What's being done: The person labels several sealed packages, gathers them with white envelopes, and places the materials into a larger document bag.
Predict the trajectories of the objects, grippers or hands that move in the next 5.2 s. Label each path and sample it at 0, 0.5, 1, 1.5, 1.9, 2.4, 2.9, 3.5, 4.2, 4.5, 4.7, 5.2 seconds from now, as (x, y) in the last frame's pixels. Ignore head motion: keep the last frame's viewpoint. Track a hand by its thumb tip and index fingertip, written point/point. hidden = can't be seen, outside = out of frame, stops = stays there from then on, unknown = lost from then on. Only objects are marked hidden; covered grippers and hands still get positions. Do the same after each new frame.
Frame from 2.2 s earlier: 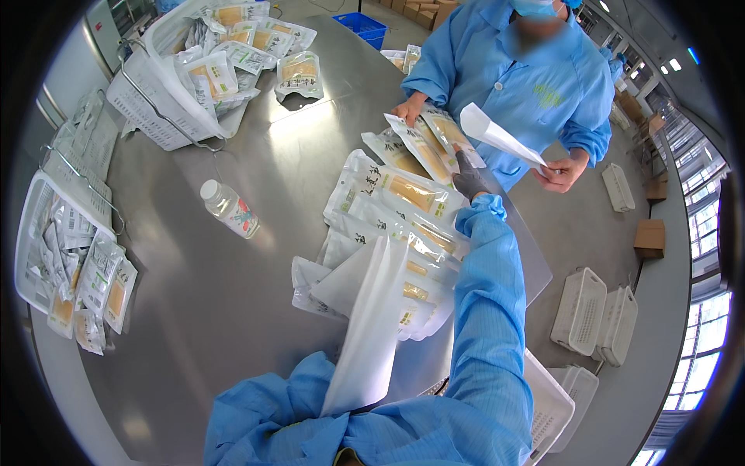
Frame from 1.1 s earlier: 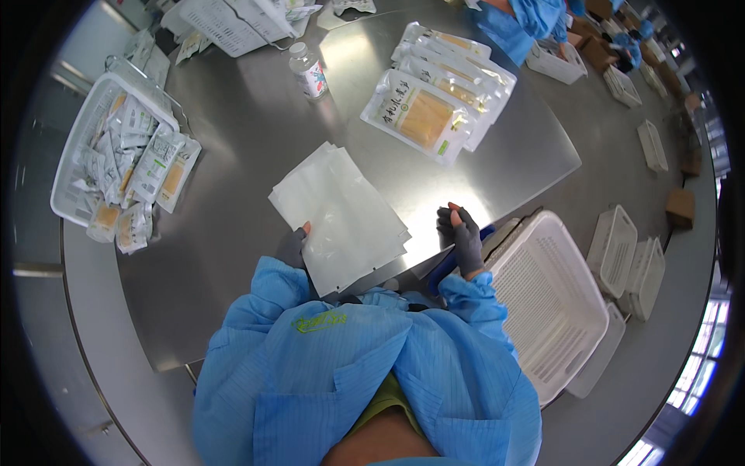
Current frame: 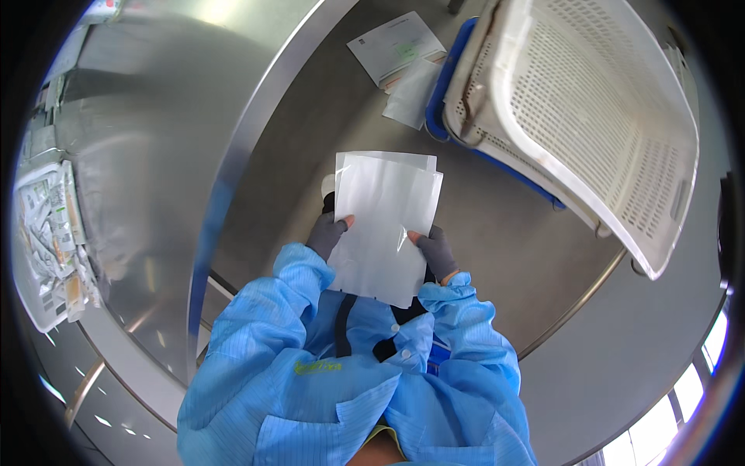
stack of white plastic pouches: (384, 227) (380, 155) (397, 179) (364, 145) (374, 147) (365, 143) (366, 130) (395, 104) (397, 149) stops
single white plastic pouch: (412, 96) (412, 96) (419, 97) (388, 108) hidden hidden hidden hidden hidden hidden hidden hidden
left hand: (350, 219)/(352, 219) (361, 132)/(355, 137) (404, 100)/(395, 92) (354, 141)/(359, 137) (348, 142)/(354, 139) (348, 144)/(352, 143) (344, 130)/(346, 124) (347, 49)/(344, 45) outside outside outside outside
right hand: (408, 236)/(410, 228) (398, 161)/(403, 159) (410, 192)/(413, 190) (381, 151)/(383, 147) (389, 153)/(393, 153) (389, 142)/(400, 135) (388, 134)/(387, 126) (405, 119)/(414, 111) (402, 159)/(410, 163) stops

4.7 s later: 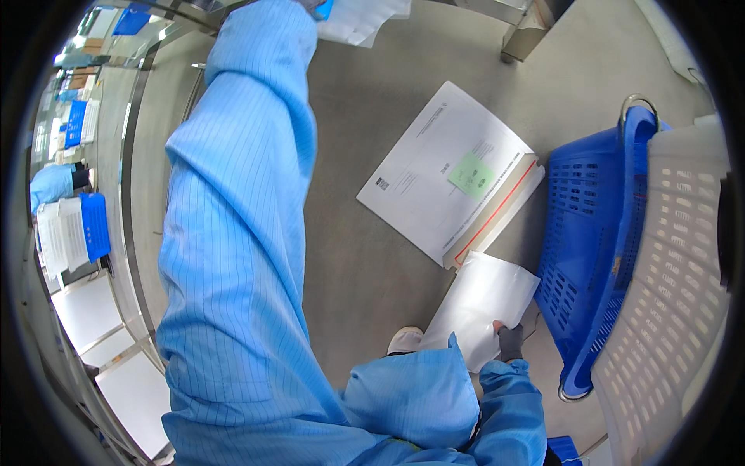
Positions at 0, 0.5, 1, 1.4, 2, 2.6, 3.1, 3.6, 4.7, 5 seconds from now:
stack of white plastic pouches: (484, 305) (483, 304) (484, 303) (483, 300) (478, 306) (480, 308) (486, 335) (440, 358) (447, 344) (458, 344)
loose bunch of white plastic pouches: (361, 20) (361, 20) (361, 20) (361, 20) (308, 5) (420, 229) (392, 318) (389, 316) (413, 297) (414, 307)
rolled blue plastic band: (324, 9) (244, 111) (255, 125) (244, 120) (244, 120) (244, 120) hidden hidden hidden hidden
left hand: outside (240, 139)/(215, 83) (259, 140)/(239, 101) (274, 54)/(316, 69) (335, 8)/(348, 15) (390, 275)/(380, 256) (383, 348)/(365, 336) (415, 367)/(402, 359) (404, 320)/(407, 303) (408, 322)/(409, 311)
right hand: (495, 322)/(505, 315) (496, 320)/(504, 313) (497, 318)/(503, 312) (497, 318)/(501, 313) (492, 321)/(501, 314) (497, 321)/(504, 311) (507, 342)/(514, 325) (463, 364)/(459, 342) (465, 355)/(468, 339) (477, 358)/(479, 340)

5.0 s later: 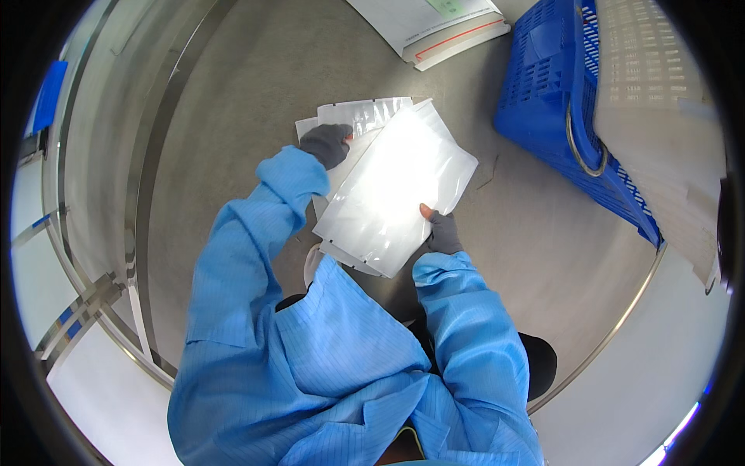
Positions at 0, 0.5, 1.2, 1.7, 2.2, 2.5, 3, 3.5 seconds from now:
stack of white plastic pouches: (396, 189) (400, 188) (398, 187) (402, 197) (385, 176) (376, 174) (355, 186) (362, 188)
loose bunch of white plastic pouches: (354, 122) (330, 140) (326, 146) (323, 157) (319, 168) (306, 145) hidden hidden
left hand: (341, 144)/(345, 133) (351, 176)/(354, 163) (353, 180)/(362, 173) (371, 189)/(376, 193) (317, 171)/(307, 162) (326, 160)/(318, 156) (310, 183)/(318, 179) (331, 199)/(337, 181)
right hand: (420, 207)/(421, 194) (426, 204)/(429, 194) (424, 194)/(430, 186) (435, 204)/(446, 184) (418, 173)/(427, 163) (407, 172)/(414, 159) (389, 181)/(398, 170) (398, 184)/(415, 152)

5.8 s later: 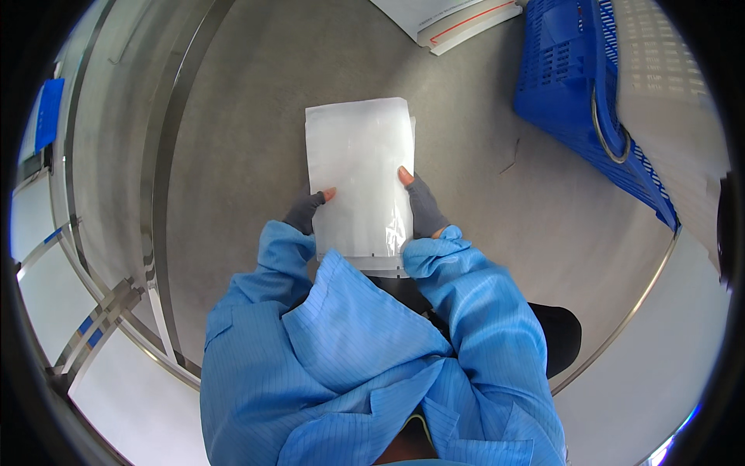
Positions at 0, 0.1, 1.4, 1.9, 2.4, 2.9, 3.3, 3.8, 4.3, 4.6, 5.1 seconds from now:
stack of white plastic pouches: (361, 184) (360, 182) (426, 198) (424, 198) (438, 150) (431, 136) (432, 159) (423, 157) (420, 150) (416, 147) (414, 144)
white document envelope with green note: (448, 16) (448, 16) (448, 16) (438, 1) (430, 30) (437, 51) (410, 93) (380, 105) (386, 105) (381, 104) (385, 98)
left hand: (334, 191)/(332, 181) (332, 193)/(330, 178) (395, 59)/(397, 40) (398, 35)/(404, 30) (366, 26)/(371, 4) (369, 87)/(373, 56) (380, 126)/(369, 125) (364, 166)/(366, 160) (362, 171)/(362, 166) (357, 176)/(359, 170) (355, 168)/(356, 162)
right hand: (404, 171)/(387, 170) (407, 177)/(386, 169) (446, 225)/(443, 214) (444, 229)/(444, 217) (466, 190)/(464, 173) (457, 165)/(448, 148) (461, 179)/(455, 165) (450, 169)/(449, 154) (446, 157)/(448, 146) (441, 154)/(443, 144) (439, 152)/(434, 144)

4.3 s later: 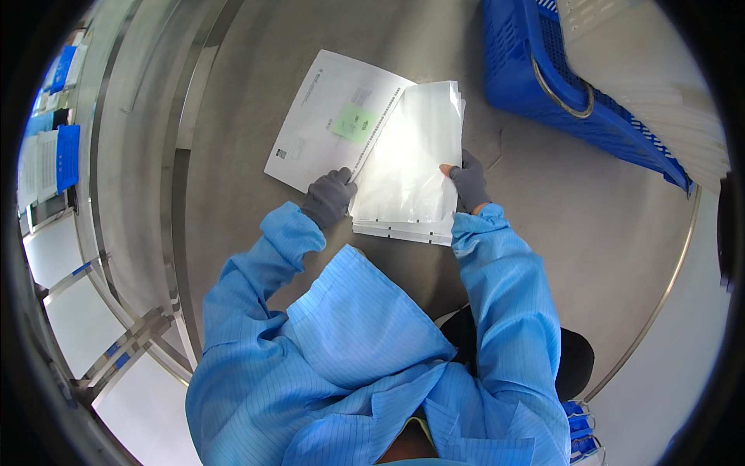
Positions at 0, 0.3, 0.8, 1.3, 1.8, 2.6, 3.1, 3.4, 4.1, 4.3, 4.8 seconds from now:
stack of white plastic pouches: (411, 163) (404, 160) (400, 157) (399, 146) (404, 147) (409, 128) (413, 134) (411, 133) (407, 133) (403, 134) (394, 139)
white document envelope with green note: (335, 122) (331, 124) (330, 118) (326, 121) (326, 130) (325, 132) (329, 135) (329, 137) (330, 138) (332, 138) (338, 146)
left hand: (346, 197)/(346, 192) (344, 203)/(346, 196) (338, 195)/(340, 188) (339, 197)/(341, 192) (349, 199)/(350, 190) (361, 198)/(361, 189) (365, 201)/(366, 192) (364, 203)/(366, 193) (367, 202)/(369, 193) (369, 205)/(371, 194) (381, 210)/(380, 205)
right hand: (442, 167)/(444, 153) (435, 164)/(437, 152) (429, 163)/(426, 153) (427, 155)/(430, 142) (427, 154)/(423, 148) (388, 203)/(376, 161) (444, 144)/(469, 131) (433, 149)/(437, 140) (430, 145)/(434, 134) (416, 150)/(420, 140) (386, 166)/(390, 156)

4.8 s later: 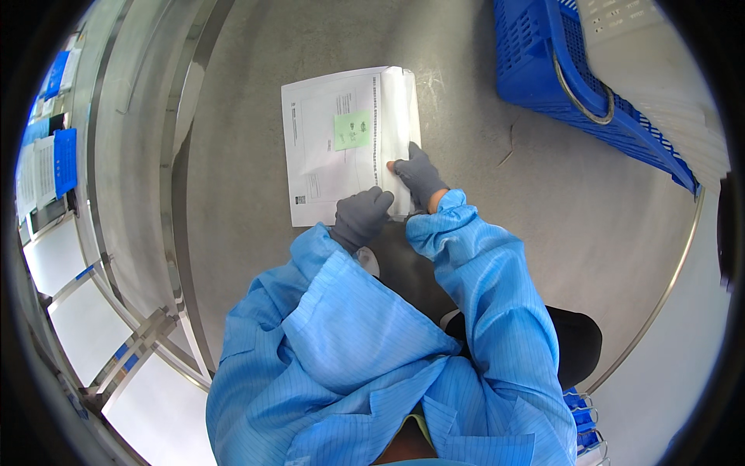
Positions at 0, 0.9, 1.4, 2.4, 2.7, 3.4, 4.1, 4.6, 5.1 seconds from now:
stack of white plastic pouches: (398, 134) (343, 114) (341, 120) hidden hidden hidden hidden hidden hidden
white document envelope with green note: (340, 144) (342, 147) (379, 122) hidden hidden hidden hidden hidden hidden
left hand: (385, 209)/(384, 204) (333, 173)/(351, 149) (360, 174)/(376, 165) unknown
right hand: (390, 163)/(393, 151) (366, 164)/(361, 142) (376, 170)/(374, 149) unknown

